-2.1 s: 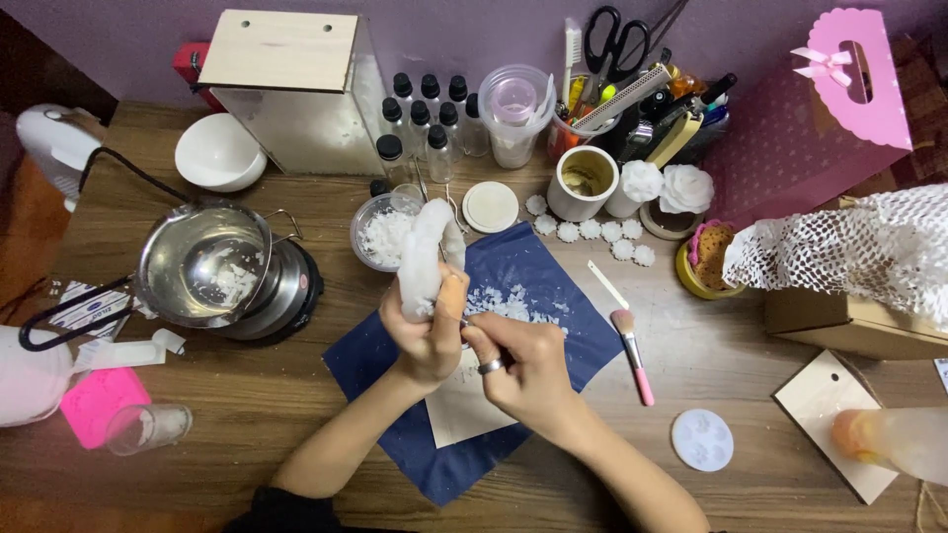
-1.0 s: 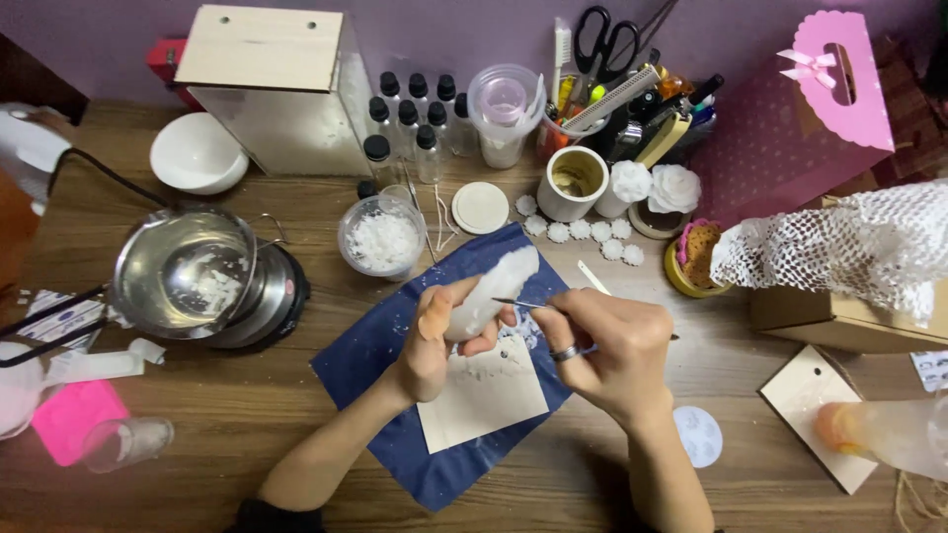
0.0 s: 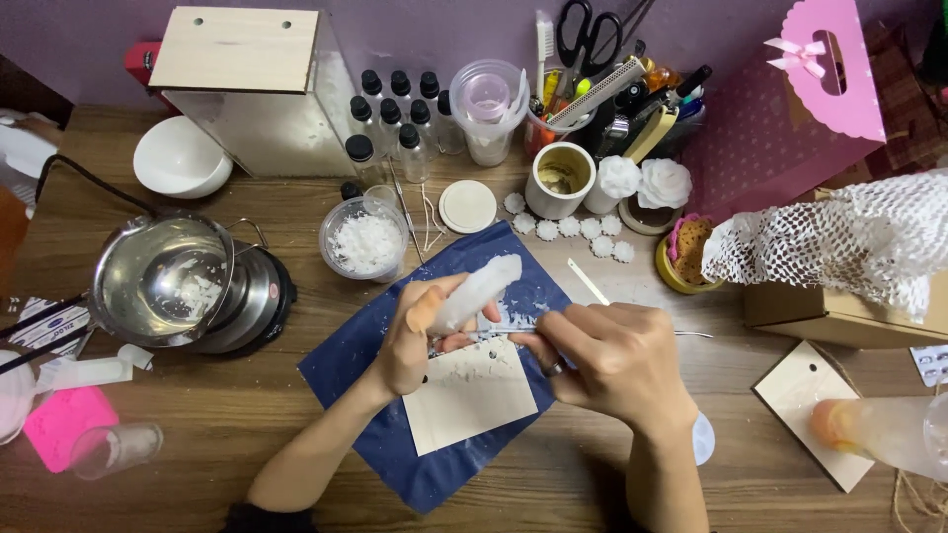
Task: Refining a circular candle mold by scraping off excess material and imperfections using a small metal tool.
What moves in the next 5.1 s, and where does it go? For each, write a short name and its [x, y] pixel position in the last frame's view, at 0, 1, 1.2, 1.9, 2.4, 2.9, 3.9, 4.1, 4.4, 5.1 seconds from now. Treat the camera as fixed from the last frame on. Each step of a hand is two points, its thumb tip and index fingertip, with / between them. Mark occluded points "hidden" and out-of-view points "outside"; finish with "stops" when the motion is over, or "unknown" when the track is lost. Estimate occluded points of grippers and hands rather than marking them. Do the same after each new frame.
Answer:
white translucent circular wax mold: [477, 293] [457, 268] [464, 273] [461, 271] [462, 276] [420, 268] [441, 292] [439, 299] [457, 301] [444, 297]
thin metal scraping tool: [585, 333] [573, 315] [565, 323] [576, 310] [578, 313] [569, 313] [527, 360] [527, 363] [570, 346] [542, 356]
left hand: [447, 290]/[498, 320] [423, 268]/[492, 279] [429, 278]/[502, 286] [429, 288]/[500, 270] [430, 298]/[505, 279] [480, 307]/[458, 279] [463, 311]/[430, 337] [459, 318]/[421, 343] [499, 334]/[463, 339] [471, 311]/[417, 341]
right hand: [527, 324]/[558, 347] [547, 307]/[563, 318] [522, 311]/[528, 316] [533, 297]/[546, 307] [538, 296]/[551, 311] [542, 305]/[566, 320] [491, 338]/[488, 333] [486, 348]/[487, 339] [516, 335]/[517, 318] [520, 331]/[503, 331]

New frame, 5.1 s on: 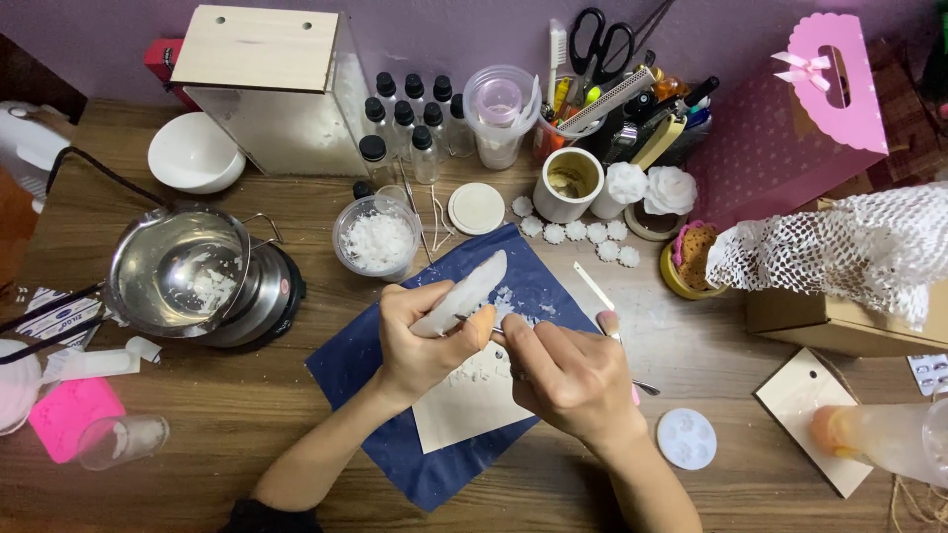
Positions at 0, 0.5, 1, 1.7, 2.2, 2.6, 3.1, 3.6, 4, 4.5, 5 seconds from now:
white translucent circular wax mold: [461, 295] [455, 289] [461, 290] [458, 286] [455, 282] [455, 280] [482, 285] [482, 300] [470, 282] [484, 287] [513, 288]
thin metal scraping tool: [555, 354] [541, 351] [564, 351] [550, 350] [539, 356] [540, 354] [578, 339] [628, 339] [607, 340] [642, 340] [621, 341]
left hand: [487, 308]/[433, 336] [472, 317]/[446, 338] [512, 318]/[455, 337] [485, 304]/[449, 338] [473, 304]/[445, 334] [462, 312]/[441, 333] [511, 331]/[489, 321] [512, 328]/[485, 340] [510, 326]/[496, 313] [504, 330]/[512, 308] [493, 337]/[537, 296]
right hand: [534, 329]/[517, 329] [517, 335]/[500, 329] [533, 321]/[526, 317] [518, 318]/[513, 320] [517, 323]/[503, 323] [509, 329]/[498, 328] [551, 318]/[526, 304] [571, 301]/[566, 295] [555, 324]/[557, 317] [579, 321]/[581, 306] [579, 324]/[578, 308]

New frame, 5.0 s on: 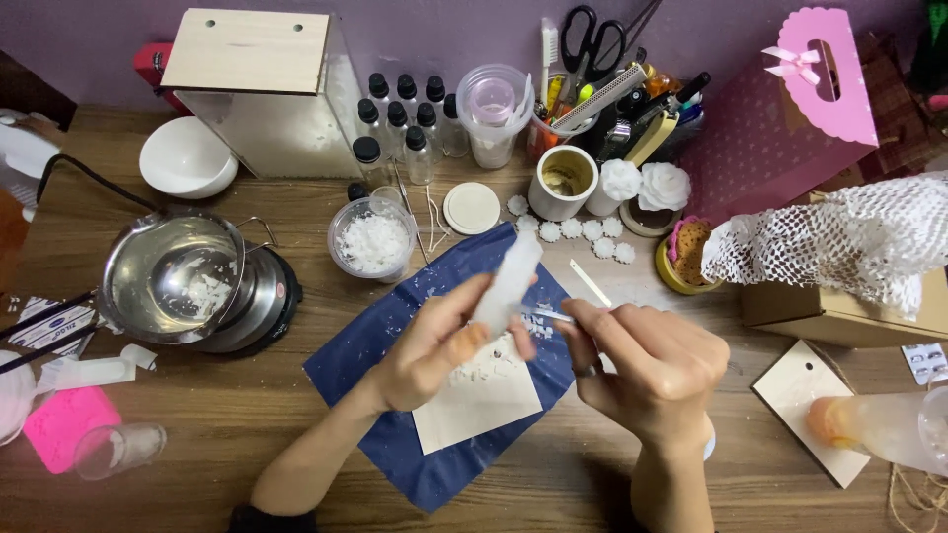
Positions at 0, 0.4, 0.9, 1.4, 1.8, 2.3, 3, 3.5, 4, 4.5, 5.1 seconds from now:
white translucent circular wax mold: [507, 286] [481, 289] [477, 292] [462, 299] [466, 286] [475, 281] [456, 293] [457, 272] [463, 283] [447, 294] [419, 266]
thin metal scraping tool: [615, 336] [571, 350] [565, 349] [559, 346] [548, 340] [565, 342] [544, 339] [551, 335] [559, 345] [536, 339] [518, 320]
left hand: [487, 335]/[531, 294] [519, 364]/[501, 294] [515, 352]/[503, 297] [518, 351]/[480, 326] [508, 334]/[479, 289] [514, 335]/[497, 278] [491, 320]/[469, 308] [506, 331]/[476, 260] [505, 345]/[470, 306] [481, 323]/[459, 312] [484, 308]/[450, 279]
right hand: [573, 320]/[572, 304] [521, 352]/[519, 319] [539, 338]/[523, 334] [554, 336]/[519, 330] [539, 330]/[514, 318] [523, 330]/[522, 336] [499, 323]/[497, 333] [507, 325]/[507, 330] [539, 338]/[517, 336] [517, 330]/[502, 331] [489, 310]/[475, 307]

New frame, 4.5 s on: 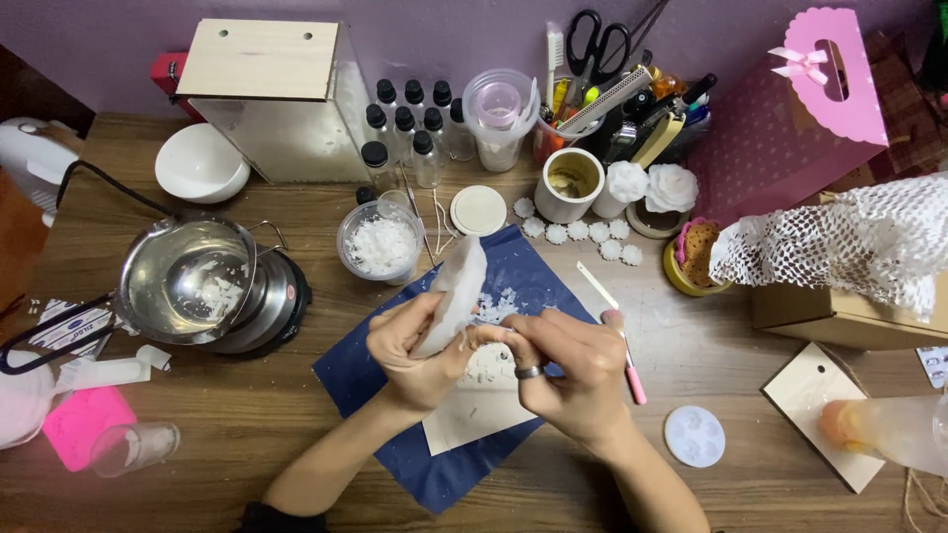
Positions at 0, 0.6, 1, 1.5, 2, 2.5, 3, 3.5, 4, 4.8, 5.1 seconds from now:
white translucent circular wax mold: [452, 296] [424, 268] [469, 278] [460, 284] [444, 287] [446, 270] [448, 284] [468, 279] [450, 286] [448, 256] [473, 274]
thin metal scraping tool: [541, 341] [522, 321] [555, 341] [559, 342] [525, 317] [532, 317] [547, 315] [568, 344] [545, 339] [557, 313] [562, 326]
left hand: [486, 325]/[464, 314] [488, 309]/[455, 281] [505, 335]/[489, 283] [500, 325]/[464, 315] [480, 303]/[459, 307] [501, 317]/[473, 274] [494, 302]/[476, 294] [512, 331]/[488, 286] [482, 316]/[452, 328] [508, 322]/[476, 279] [521, 339]/[495, 304]
right hand: [522, 331]/[506, 332] [494, 312]/[479, 308] [511, 335]/[505, 326] [545, 338]/[515, 324] [485, 313]/[474, 317] [492, 310]/[481, 317] [510, 308]/[498, 311] [516, 326]/[512, 330] [514, 329]/[499, 327] [514, 303]/[511, 305] [518, 318]/[515, 321]

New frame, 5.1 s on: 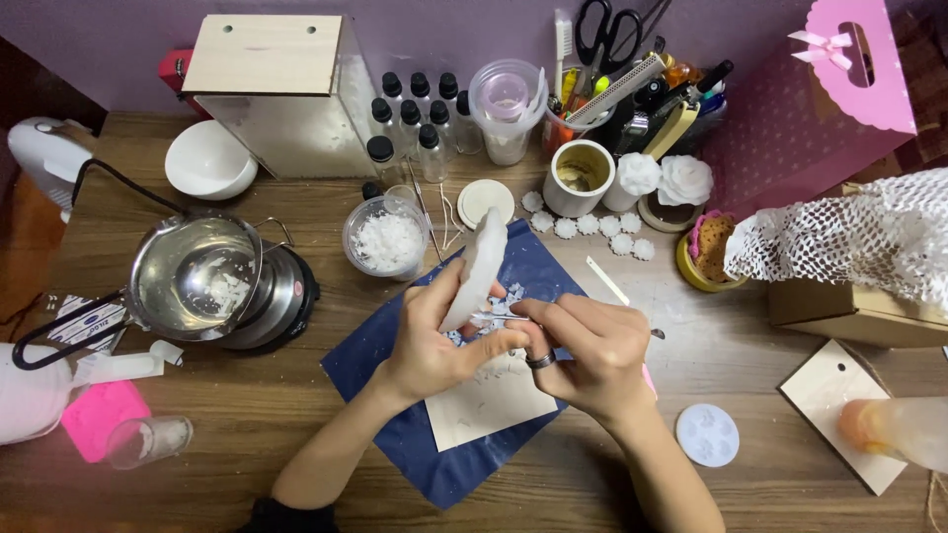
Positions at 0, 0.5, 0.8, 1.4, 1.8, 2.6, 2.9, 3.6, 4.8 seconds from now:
white translucent circular wax mold: [476, 271] [469, 282] [479, 289] [463, 288] [473, 278] [480, 293] [487, 298] [482, 260] [474, 297]
thin metal scraping tool: [566, 324] [576, 313] [564, 334] [553, 321] [585, 323] [575, 336] [589, 344] [624, 332] [581, 354]
left hand: [524, 336]/[498, 301] [516, 329]/[487, 322] [519, 338]/[498, 326] [501, 307]/[453, 337] [515, 332]/[492, 315] [529, 338]/[487, 332] [524, 348]/[504, 335] [502, 328]/[517, 261] [523, 340]/[489, 332]
right hand: [520, 316]/[518, 319] [528, 305]/[526, 306] [521, 326]/[519, 328] [514, 306]/[510, 311] [537, 308]/[535, 308] [539, 327]/[540, 336] [536, 332]/[531, 346] [563, 314]/[571, 321] [540, 340]/[529, 336]

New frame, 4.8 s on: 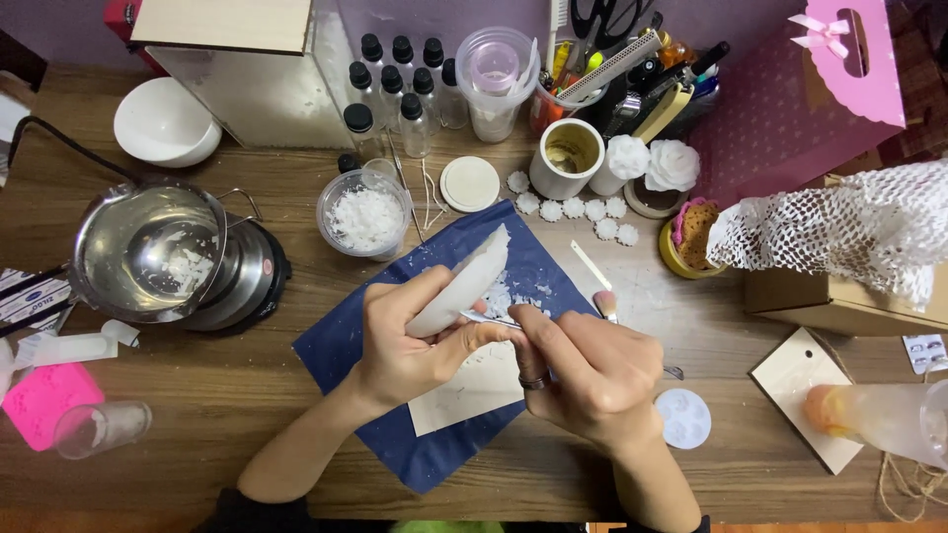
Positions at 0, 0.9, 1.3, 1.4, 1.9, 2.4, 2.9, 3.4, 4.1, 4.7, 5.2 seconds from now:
white translucent circular wax mold: [459, 281] [425, 287] [444, 278] [441, 278] [442, 260] [461, 253] [501, 327] [492, 301] [459, 275] [498, 294] [514, 282]
thin metal scraping tool: [570, 343] [532, 333] [589, 304] [599, 313] [587, 372] [588, 316] [602, 320] [593, 309] [609, 303] [605, 334] [592, 309]
left hand: [510, 328]/[475, 318] [463, 311]/[431, 335] [476, 319]/[448, 307] [435, 300]/[430, 302] [377, 224]/[441, 282] [395, 228]/[466, 252] [498, 369]/[526, 330] [428, 305]/[490, 273] [385, 249]/[506, 231] [519, 332]/[530, 268] [502, 324]/[505, 271]
right hand: [529, 329]/[517, 323] [498, 317]/[484, 315] [548, 287]/[541, 285] [554, 297]/[554, 300] [606, 337]/[524, 298] [584, 312]/[550, 276] [524, 334]/[548, 292] [540, 291]/[549, 286] [572, 288]/[567, 297] [547, 317]/[544, 312] [547, 302]/[548, 296]

